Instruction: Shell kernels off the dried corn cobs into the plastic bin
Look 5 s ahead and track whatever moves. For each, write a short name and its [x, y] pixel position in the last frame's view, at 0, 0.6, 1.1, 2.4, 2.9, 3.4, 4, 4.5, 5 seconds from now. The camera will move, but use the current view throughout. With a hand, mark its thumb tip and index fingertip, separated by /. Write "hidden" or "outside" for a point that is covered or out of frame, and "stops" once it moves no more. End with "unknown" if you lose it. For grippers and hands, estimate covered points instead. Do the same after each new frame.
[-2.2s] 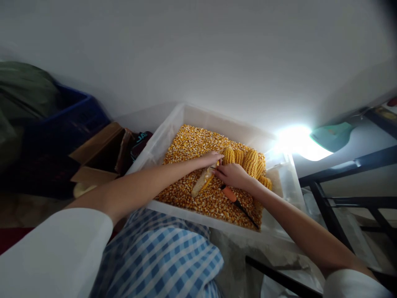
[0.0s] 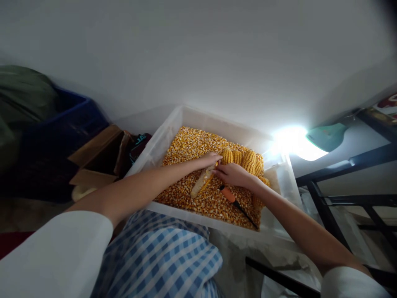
partly shelled corn cob: [203, 180] [203, 179] [204, 179] [203, 178] [203, 180] [201, 181] [202, 180] [203, 170] [203, 170]
small dark-handled metal pick: [216, 169] [216, 172] [213, 180] [220, 167] [217, 170] [218, 169] [217, 174] [217, 179] [216, 175]
left hand: [222, 157]/[219, 164] [222, 157]/[220, 165] [222, 157]/[220, 167] [220, 152]/[219, 164] [223, 151]/[221, 164] [224, 152]/[225, 168] [222, 151]/[226, 167] [210, 137]/[214, 150] unknown
right hand: [214, 174]/[219, 174] [218, 175]/[220, 178] [211, 183]/[216, 184] [218, 172]/[221, 172] [212, 173]/[220, 173] [215, 172]/[219, 176] [218, 163]/[217, 168] [214, 181]/[217, 184] [215, 178]/[217, 179]

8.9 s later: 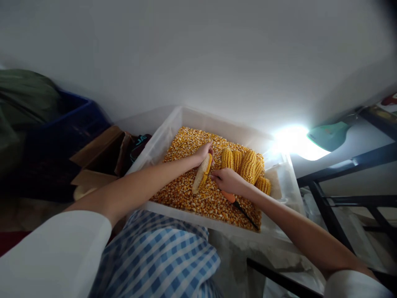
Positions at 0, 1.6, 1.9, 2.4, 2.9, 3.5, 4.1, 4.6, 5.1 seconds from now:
small dark-handled metal pick: [214, 174] [213, 176] [215, 174] [219, 159] [218, 163] [219, 163] [220, 162] [217, 163] [215, 176]
left hand: [212, 141]/[213, 153] [219, 145]/[219, 159] [220, 145]/[220, 158] [209, 134]/[213, 145] [210, 132]/[216, 145] [211, 133]/[215, 146] [211, 138]/[214, 147] [218, 151]/[215, 151] [218, 149]/[216, 151]
right hand: [212, 177]/[214, 182] [211, 179]/[213, 184] [212, 178]/[215, 183] [212, 169]/[217, 168] [208, 172]/[209, 163] [210, 169]/[211, 163] [213, 165]/[212, 164] [216, 166]/[216, 170] [215, 178]/[216, 180]

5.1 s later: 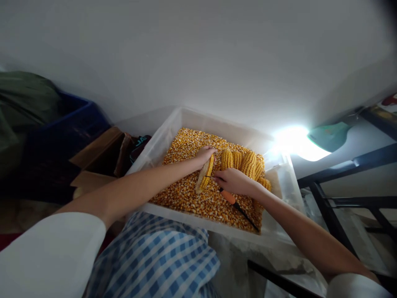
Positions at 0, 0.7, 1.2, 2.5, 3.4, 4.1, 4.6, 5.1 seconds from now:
small dark-handled metal pick: [215, 177] [215, 179] [208, 193] [208, 187] [209, 189] stops
left hand: [218, 150]/[216, 152] [219, 153]/[218, 157] [219, 154]/[219, 159] [219, 152]/[219, 157] [220, 156]/[220, 161] stops
right hand: [215, 179]/[216, 181] [214, 181]/[218, 184] [207, 195]/[209, 195] [207, 189]/[214, 192] [210, 194]/[213, 193] stops

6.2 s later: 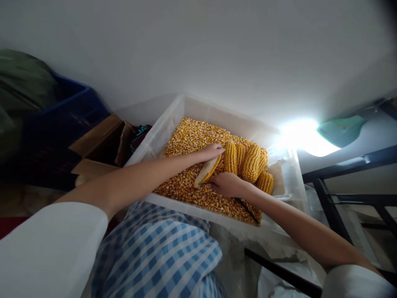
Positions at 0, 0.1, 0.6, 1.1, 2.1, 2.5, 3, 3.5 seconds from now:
small dark-handled metal pick: [210, 183] [210, 182] [221, 170] [220, 173] [217, 176] [215, 177] [214, 177] hidden
right hand: [210, 186]/[212, 185] [210, 184]/[212, 185] [221, 173]/[223, 176] [218, 176]/[223, 181] [216, 178]/[220, 183] [215, 178]/[219, 183] [215, 179]/[219, 184] [217, 184]/[217, 186]

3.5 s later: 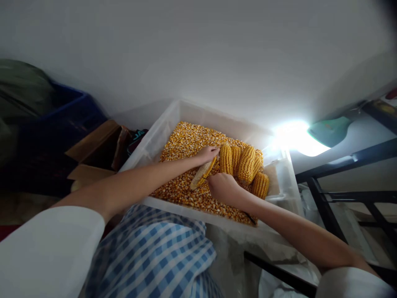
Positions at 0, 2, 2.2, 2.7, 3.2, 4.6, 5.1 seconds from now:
small dark-handled metal pick: hidden [210, 178] [213, 177] [212, 177] [208, 178] [208, 169] [211, 162]
left hand: [220, 150]/[217, 157] [223, 150]/[218, 156] [223, 150]/[218, 156] [222, 149]/[220, 156] [221, 148]/[217, 157] [210, 142]/[215, 152] [210, 138]/[218, 147]
right hand: [212, 185]/[213, 188] [212, 182]/[215, 184] [210, 181]/[214, 184] [211, 181]/[215, 185] [208, 180]/[212, 184] [203, 175]/[211, 179] [205, 172]/[213, 172]

